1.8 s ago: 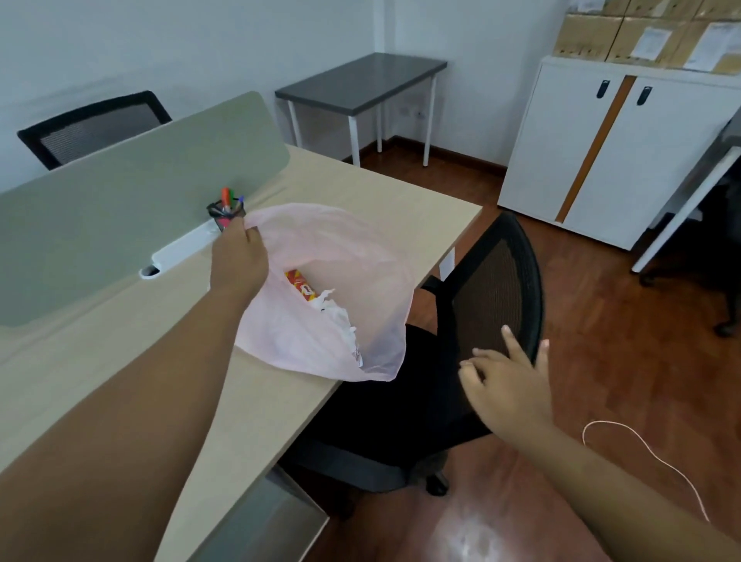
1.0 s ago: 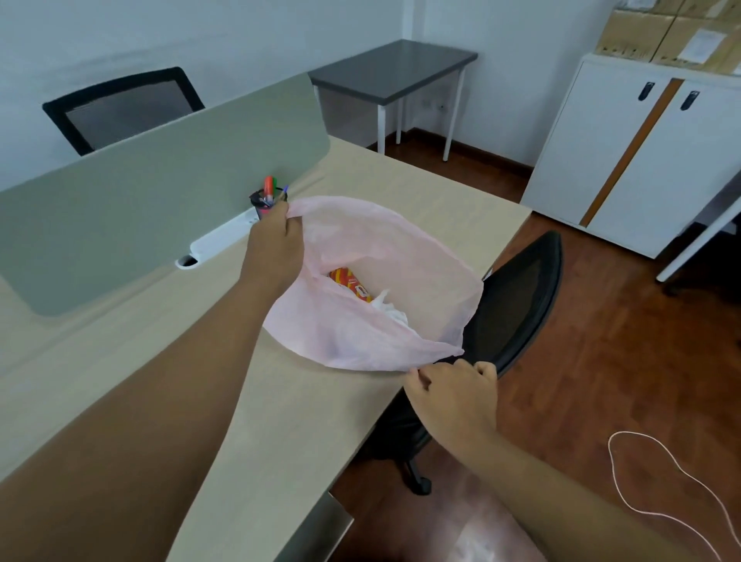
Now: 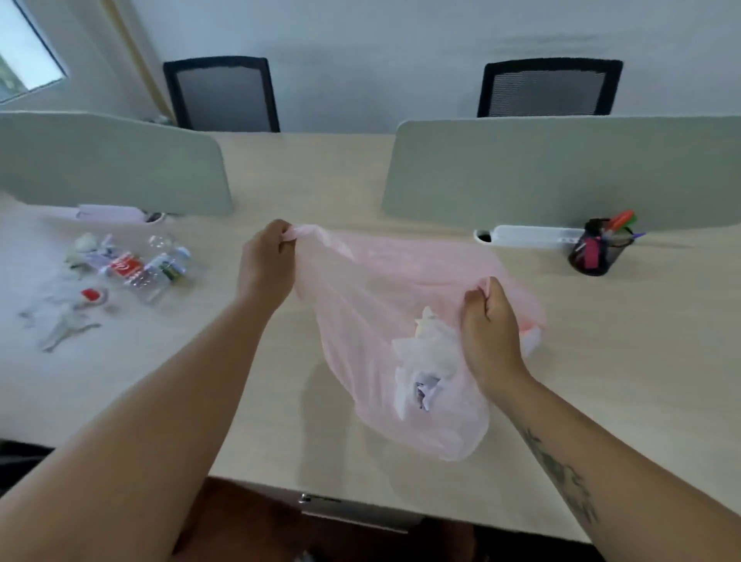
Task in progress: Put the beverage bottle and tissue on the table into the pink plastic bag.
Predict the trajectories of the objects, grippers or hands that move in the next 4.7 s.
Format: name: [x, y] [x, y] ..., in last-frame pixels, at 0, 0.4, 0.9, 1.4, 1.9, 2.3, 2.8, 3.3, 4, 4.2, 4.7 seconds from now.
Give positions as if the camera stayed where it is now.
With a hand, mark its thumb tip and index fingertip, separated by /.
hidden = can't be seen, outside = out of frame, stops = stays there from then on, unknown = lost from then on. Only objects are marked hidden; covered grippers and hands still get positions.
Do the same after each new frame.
pink plastic bag: [411, 330] [264, 299] [218, 253] [221, 242] [245, 243] [263, 288] [244, 273] [240, 279] [245, 276] [248, 273] [242, 270]
clear water bottle: [162, 273] [162, 273] [162, 273] [133, 227] [249, 271] [242, 307] [232, 300] stops
Coca-Cola bottle with red label: [127, 268] [127, 268] [127, 268] [127, 268] [127, 268] [127, 268] [127, 268] [119, 252] [160, 237] [73, 235] [73, 235]
left hand: [284, 241]/[293, 243] [181, 243]/[168, 232] [157, 289]/[130, 268] [106, 230]/[95, 223] [230, 271]/[219, 259] [223, 325]/[195, 303] [151, 276]/[146, 276] [129, 274]/[114, 258] [225, 267]/[232, 260] [202, 251]/[209, 251] [84, 294]/[46, 275]
right hand: [474, 293]/[469, 306] [271, 271]/[266, 281] [221, 253]/[216, 258] [240, 234]/[248, 236] [274, 239]/[273, 248] [285, 261]/[286, 264] [237, 233]/[237, 237] [256, 226]/[261, 235] [266, 228]/[268, 235] [260, 223]/[266, 228] [231, 237]/[238, 241]

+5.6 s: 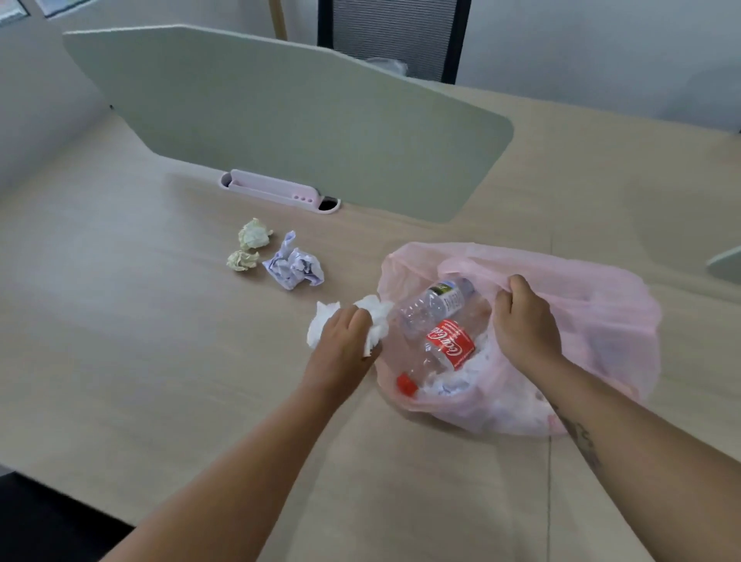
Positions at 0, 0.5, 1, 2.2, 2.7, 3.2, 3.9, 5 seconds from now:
pink plastic bag: [509, 338] [511, 340] [510, 340] [508, 343] [509, 335] [506, 336] [499, 329] [496, 316]
bunch of white tissues: [350, 321] [454, 325] [449, 325] [459, 326] stops
crumpled purple-white paper: [293, 264] [293, 264] [293, 264] [383, 266] [489, 246] stops
small white tissue piece: hidden [467, 469] [467, 469] [467, 469] [467, 469] [487, 424] hidden hidden
left hand: [373, 341]/[364, 335] [446, 335]/[414, 282] [397, 320]/[407, 307] [389, 286]/[376, 257] [475, 359]/[447, 298] [466, 421]/[471, 414] [328, 266]/[300, 237] [455, 247]/[455, 223]
right hand: [507, 290]/[506, 300] [545, 287]/[549, 306] [538, 282]/[540, 297] [526, 277]/[529, 293] [574, 276]/[581, 293] [579, 301]/[587, 321] [475, 265]/[473, 279] [542, 247]/[527, 256]

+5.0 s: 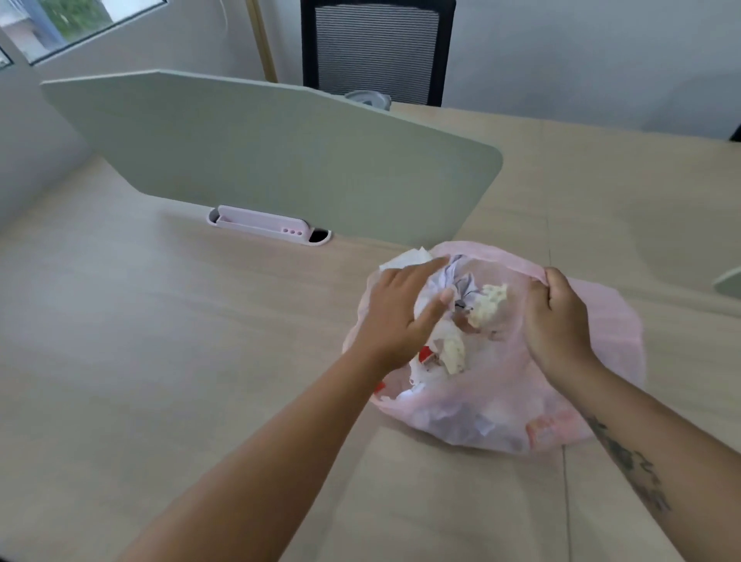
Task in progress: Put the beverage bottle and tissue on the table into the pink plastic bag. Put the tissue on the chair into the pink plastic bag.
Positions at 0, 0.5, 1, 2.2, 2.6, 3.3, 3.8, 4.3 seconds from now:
pink plastic bag: [498, 348] [500, 352] [478, 295] [357, 350] [366, 350] [369, 331] stops
left hand: [448, 288]/[447, 260] [361, 314]/[361, 331] [347, 197]/[350, 215] [255, 501]/[199, 484] outside outside outside outside
right hand: [540, 281]/[525, 291] [609, 304]/[586, 298] [662, 262]/[640, 274] [497, 392]/[474, 387] [408, 526]/[381, 480] outside/[363, 516] outside/[363, 519] outside

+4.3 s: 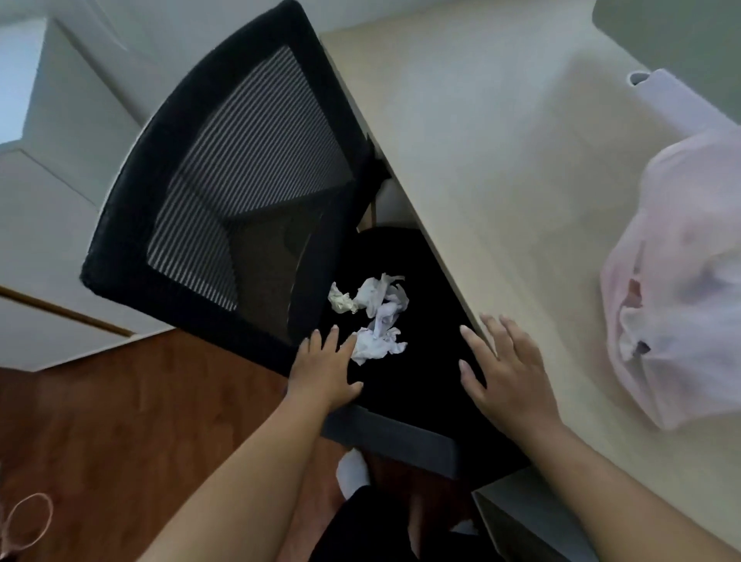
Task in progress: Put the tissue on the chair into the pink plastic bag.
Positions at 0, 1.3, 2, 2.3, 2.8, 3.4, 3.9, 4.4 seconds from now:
bunch of white, lilac and yellow tissues: [373, 315] [381, 330] [386, 259] [509, 209] [532, 215] stops
small white tissue piece: hidden hidden hidden hidden [383, 297] [383, 297] [375, 291] [459, 179]
left hand: [364, 380]/[354, 327] [366, 338]/[370, 323] [359, 244]/[370, 236] [472, 201]/[488, 186] [448, 219]/[422, 172] [379, 321]/[368, 294] [355, 294]/[362, 292] [437, 182]/[440, 179]
right hand: [466, 362]/[468, 328] [399, 342]/[396, 330] [417, 247]/[417, 236] [543, 213]/[545, 196] [500, 201]/[506, 155] [388, 286]/[398, 286] [394, 295]/[392, 296] [475, 195]/[474, 197]

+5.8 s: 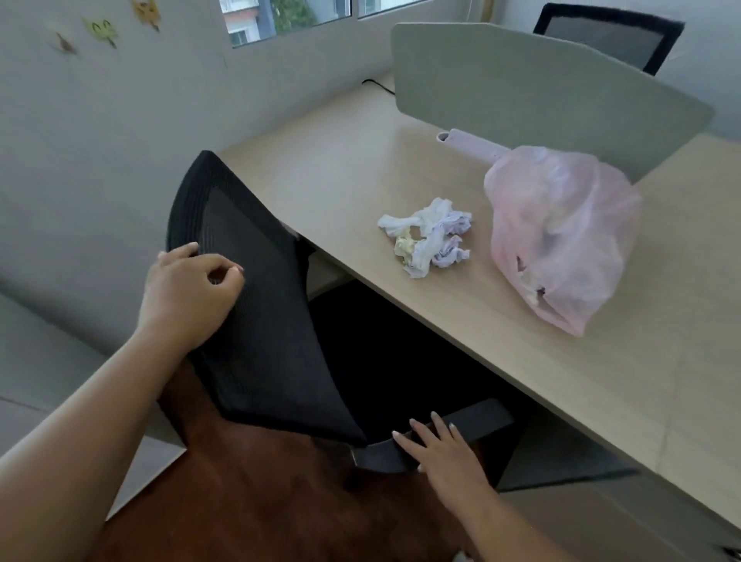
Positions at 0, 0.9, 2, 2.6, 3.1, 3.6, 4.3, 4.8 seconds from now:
pink plastic bag: [562, 232] [562, 232] [507, 204] [511, 215] [500, 215] [501, 211] [507, 204] [502, 200]
black mesh office chair: [284, 330] [361, 301] [404, 296] stops
bunch of white, lilac and yellow tissues: [428, 236] [428, 236] [428, 236] [428, 236] [428, 236] [421, 237] [400, 239] [400, 239]
left hand: [233, 268]/[242, 273] [385, 238]/[385, 274] [417, 154]/[418, 162] [457, 151]/[448, 152] [462, 121]/[449, 132] [451, 134]/[438, 140] [481, 110]/[468, 118] [463, 113]/[468, 117]
right hand: [428, 460]/[397, 424] [462, 383]/[477, 360] [612, 166]/[605, 160] [580, 186]/[569, 199] [391, 248]/[408, 226] [409, 278]/[425, 261] [509, 217]/[520, 217] [491, 198]/[503, 195]

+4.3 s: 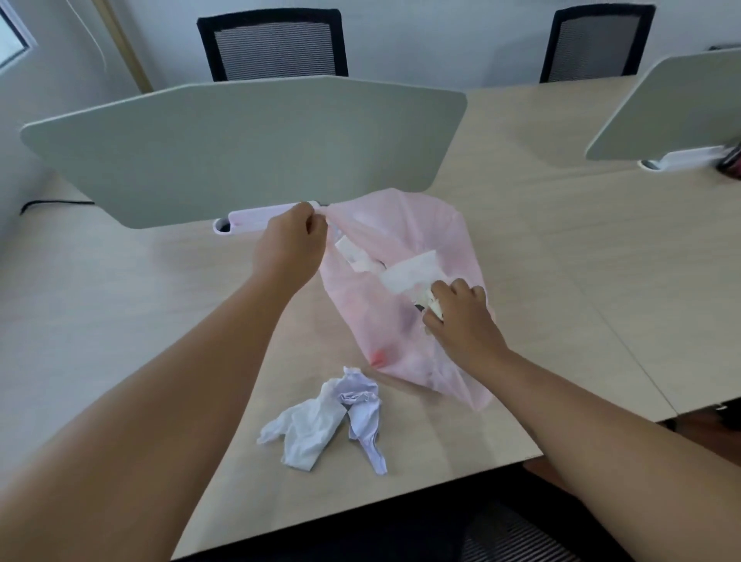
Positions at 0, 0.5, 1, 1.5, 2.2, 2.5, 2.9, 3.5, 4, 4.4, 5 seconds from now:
pink plastic bag: [405, 290] [394, 286] [394, 281] [394, 283] [379, 293] [379, 296] [376, 285] [390, 277] [395, 281] [382, 287] [368, 275]
bunch of white, lilac and yellow tissues: [330, 419] [330, 419] [330, 419] [330, 419] [348, 419] [328, 410] [411, 271] [416, 303] stops
left hand: [308, 216]/[303, 237] [283, 229]/[290, 227] [278, 237]/[280, 234] [318, 344]/[296, 341] [382, 450]/[367, 392] [351, 426]/[353, 399] [412, 286]/[403, 260] [410, 303]/[397, 263] [304, 315]/[290, 314] [263, 312]/[269, 297] [221, 244]/[232, 253]
right hand: [430, 310]/[436, 299] [389, 298]/[390, 280] [368, 348]/[350, 311] [408, 321]/[403, 291] [464, 339]/[471, 286] [478, 307]/[458, 300] [473, 250]/[460, 250] [484, 224]/[470, 227] [504, 238]/[494, 241] [510, 238]/[494, 236] [526, 197]/[514, 210]

